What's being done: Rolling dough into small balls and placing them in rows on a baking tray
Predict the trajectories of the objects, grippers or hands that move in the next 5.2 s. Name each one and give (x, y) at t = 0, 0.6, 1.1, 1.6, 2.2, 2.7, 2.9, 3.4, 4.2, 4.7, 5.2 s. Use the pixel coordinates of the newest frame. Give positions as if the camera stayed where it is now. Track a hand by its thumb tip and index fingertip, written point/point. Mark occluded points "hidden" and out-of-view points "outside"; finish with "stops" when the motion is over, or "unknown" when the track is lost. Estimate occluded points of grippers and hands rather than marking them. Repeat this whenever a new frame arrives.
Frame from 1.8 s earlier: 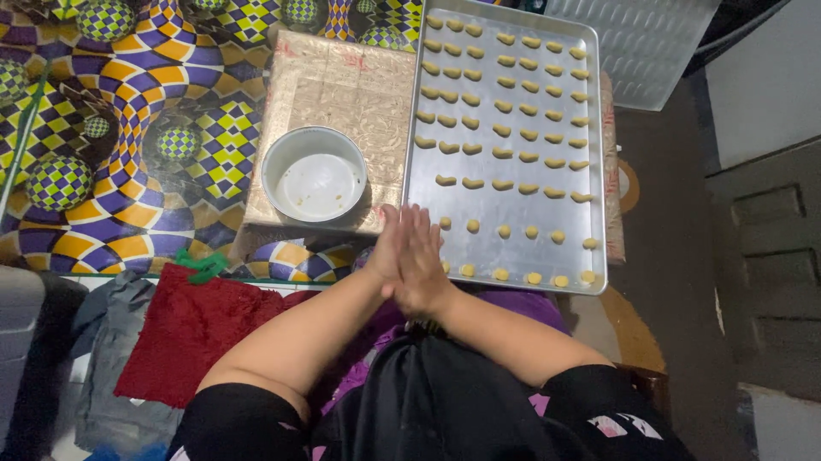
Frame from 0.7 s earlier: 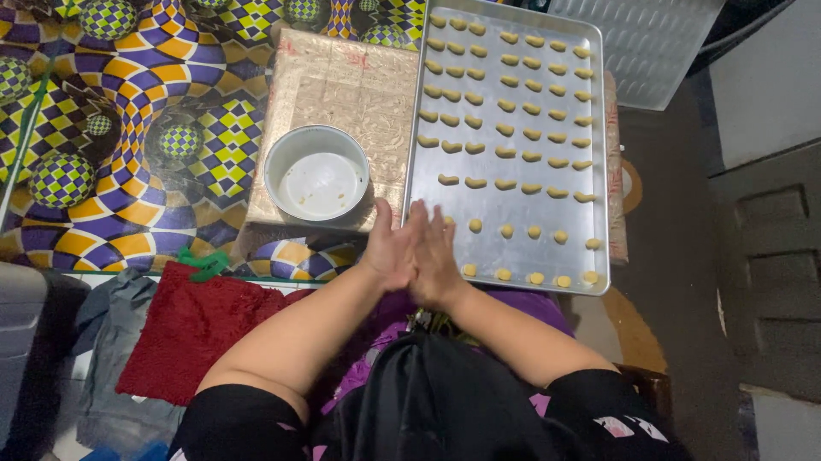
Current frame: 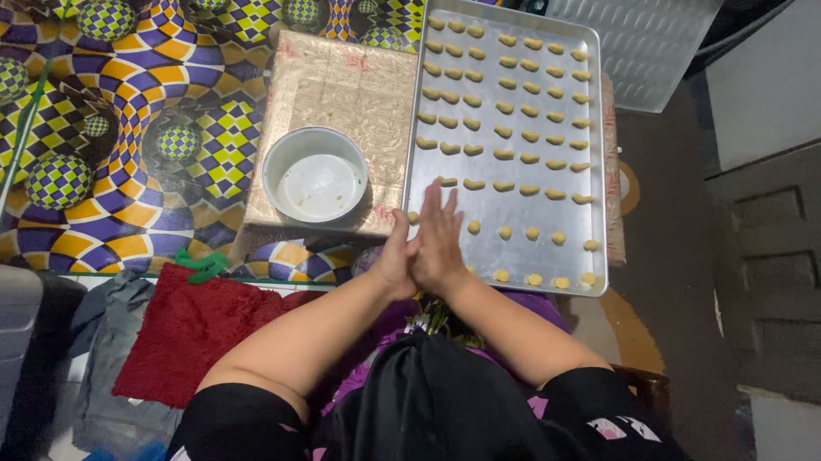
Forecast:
left hand: (388, 205)/(443, 221) (378, 203)/(422, 208) (378, 209)/(421, 204) (379, 197)/(425, 205) (368, 192)/(427, 191) (373, 193)/(425, 195) (383, 202)/(439, 216) (379, 200)/(427, 207) (389, 209)/(439, 215) (392, 209)/(444, 224) (391, 207)/(445, 226)
right hand: (405, 235)/(428, 185) (381, 298)/(397, 221) (380, 308)/(399, 224) (390, 296)/(407, 224) (407, 253)/(433, 202) (410, 256)/(432, 200) (397, 255)/(419, 192) (387, 289)/(400, 217) (416, 238)/(446, 182) (401, 255)/(435, 185) (408, 234)/(433, 183)

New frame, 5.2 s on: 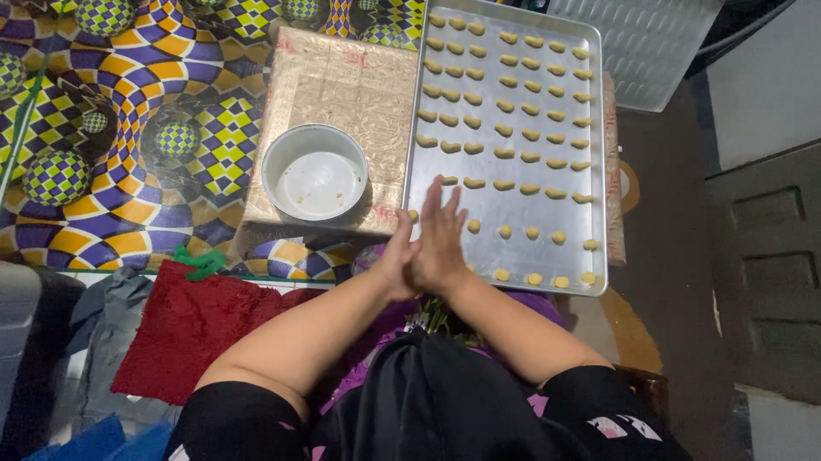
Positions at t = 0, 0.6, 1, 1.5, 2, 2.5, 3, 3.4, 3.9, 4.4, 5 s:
small yellow dough piece: hidden hidden hidden hidden hidden hidden hidden hidden (416, 246) (409, 242) (422, 200)
left hand: (391, 206)/(445, 225) (379, 199)/(427, 208) (385, 195)/(436, 193) (382, 197)/(427, 205) (380, 206)/(421, 204) (375, 203)/(426, 194) (376, 210)/(421, 200) (380, 208)/(421, 201) (366, 192)/(436, 200) (365, 197)/(415, 197) (421, 212)/(424, 219)
right hand: (407, 233)/(433, 182) (378, 308)/(395, 222) (393, 248)/(418, 198) (382, 297)/(407, 208) (382, 309)/(399, 220) (386, 282)/(414, 208) (389, 241)/(447, 179) (413, 257)/(435, 186) (400, 239)/(445, 178) (408, 253)/(410, 238) (411, 257)/(408, 258)

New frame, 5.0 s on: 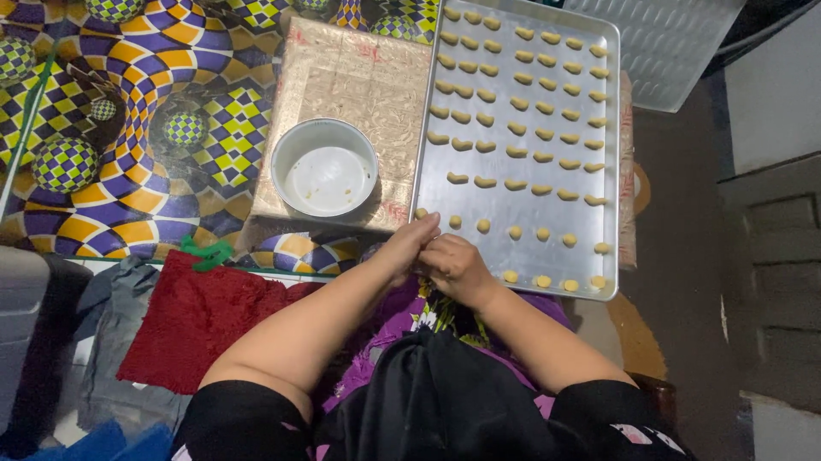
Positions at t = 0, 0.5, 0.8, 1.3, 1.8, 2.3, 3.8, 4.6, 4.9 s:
small yellow dough piece: (433, 200) (441, 173) (429, 175) (429, 174) (438, 179) stops
small yellow dough piece: (422, 214) (422, 214) (422, 214) (422, 214) (420, 215) (419, 236) hidden hidden hidden
left hand: (433, 212)/(434, 218) (413, 197)/(416, 203) (410, 198)/(411, 201) (405, 199)/(407, 199) (407, 202)/(408, 200) (407, 201)/(428, 215) (397, 216)/(448, 225) (402, 213)/(447, 212) (401, 204)/(459, 226)
right hand: (422, 257)/(418, 258) (444, 182)/(446, 172) (433, 184)/(434, 173) (433, 185)/(434, 159) (418, 221)/(419, 210) (431, 239)/(421, 218) (384, 314)/(414, 223) (401, 271)/(438, 205) (421, 237)/(460, 187)

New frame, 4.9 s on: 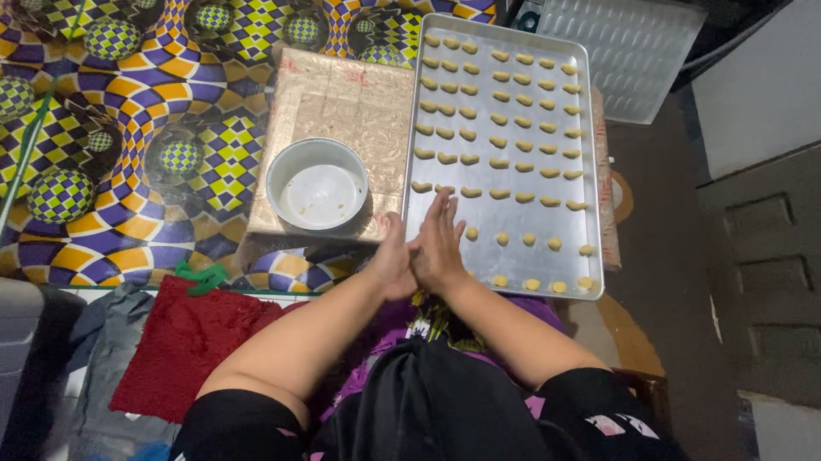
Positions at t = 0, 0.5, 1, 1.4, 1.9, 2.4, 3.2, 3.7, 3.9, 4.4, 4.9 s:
left hand: (385, 208)/(444, 228) (393, 213)/(453, 237) (392, 213)/(448, 233) (389, 208)/(436, 222) (393, 216)/(447, 234) (393, 218)/(451, 242) (379, 208)/(434, 213) (383, 210)/(426, 215) (384, 216)/(430, 219) (378, 210)/(428, 221) (368, 208)/(423, 210)
right hand: (406, 239)/(442, 191) (397, 246)/(442, 185) (389, 253)/(430, 192) (402, 246)/(443, 182) (391, 245)/(443, 185) (398, 242)/(434, 192) (409, 255)/(440, 192) (410, 248)/(445, 188) (377, 320)/(402, 235) (375, 321)/(394, 238) (379, 313)/(404, 228)

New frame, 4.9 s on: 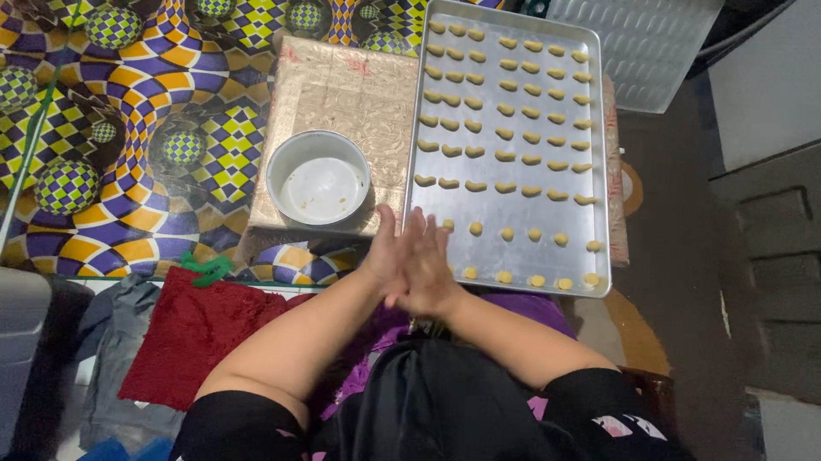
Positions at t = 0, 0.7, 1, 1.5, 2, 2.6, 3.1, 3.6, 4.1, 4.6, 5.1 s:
left hand: (369, 204)/(426, 206) (389, 214)/(445, 228) (365, 201)/(433, 198) (374, 205)/(429, 201) (376, 208)/(422, 206) (375, 213)/(412, 205) (375, 208)/(412, 198) (371, 217)/(414, 199) (376, 216)/(415, 200) (376, 217)/(415, 203) (362, 202)/(433, 206)
right hand: (379, 310)/(405, 224) (409, 249)/(428, 193) (403, 270)/(428, 199) (408, 254)/(436, 189) (409, 249)/(438, 184) (389, 321)/(394, 227) (378, 332)/(386, 241) (384, 264)/(402, 211) (407, 233)/(449, 181) (416, 251)/(452, 184) (440, 239)/(439, 183)

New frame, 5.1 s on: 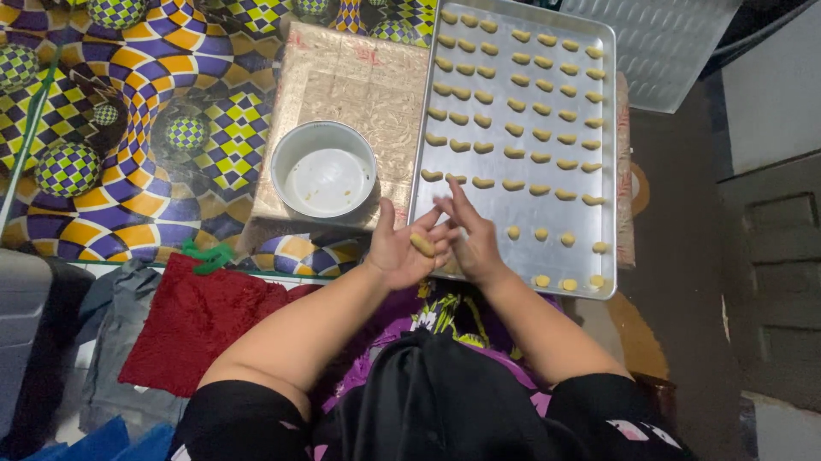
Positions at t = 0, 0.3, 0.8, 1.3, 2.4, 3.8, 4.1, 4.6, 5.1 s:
small yellow dough piece: (422, 245) (417, 242) (420, 231) (423, 222) hidden hidden hidden (438, 222) (438, 222)
left hand: (370, 197)/(442, 203) (372, 198)/(424, 197) (435, 207)/(400, 192) (412, 201)/(391, 198) (382, 199)/(441, 205) (374, 198)/(426, 210) (403, 207)/(425, 198) (384, 202)/(441, 217) (377, 198)/(432, 207)
right hand: (450, 237)/(450, 179) (414, 252)/(417, 236) (430, 235)/(429, 232) (425, 228)/(426, 219) (400, 236)/(407, 168) (392, 294)/(419, 219) (390, 268)/(429, 201) (381, 319)/(403, 229) (385, 315)/(402, 226)

